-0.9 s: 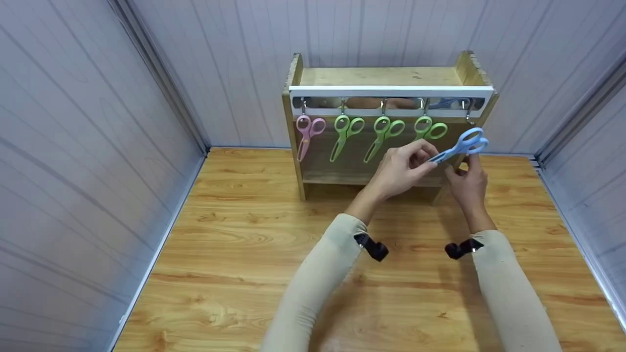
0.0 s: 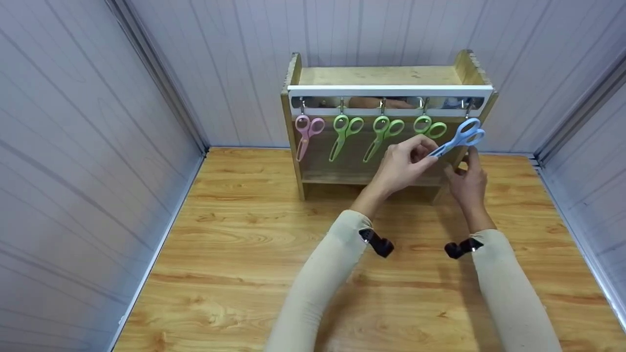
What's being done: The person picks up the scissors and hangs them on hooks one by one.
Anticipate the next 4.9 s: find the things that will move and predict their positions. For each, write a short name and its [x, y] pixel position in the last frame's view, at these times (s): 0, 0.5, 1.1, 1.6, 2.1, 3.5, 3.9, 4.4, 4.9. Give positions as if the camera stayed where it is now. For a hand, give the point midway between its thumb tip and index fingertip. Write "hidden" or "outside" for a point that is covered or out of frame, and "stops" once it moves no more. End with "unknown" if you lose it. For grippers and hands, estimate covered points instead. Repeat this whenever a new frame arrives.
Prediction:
left hand: [432, 152] [431, 152] [428, 156] [424, 160] [423, 161] [422, 165] [421, 166] [417, 172] [415, 181]

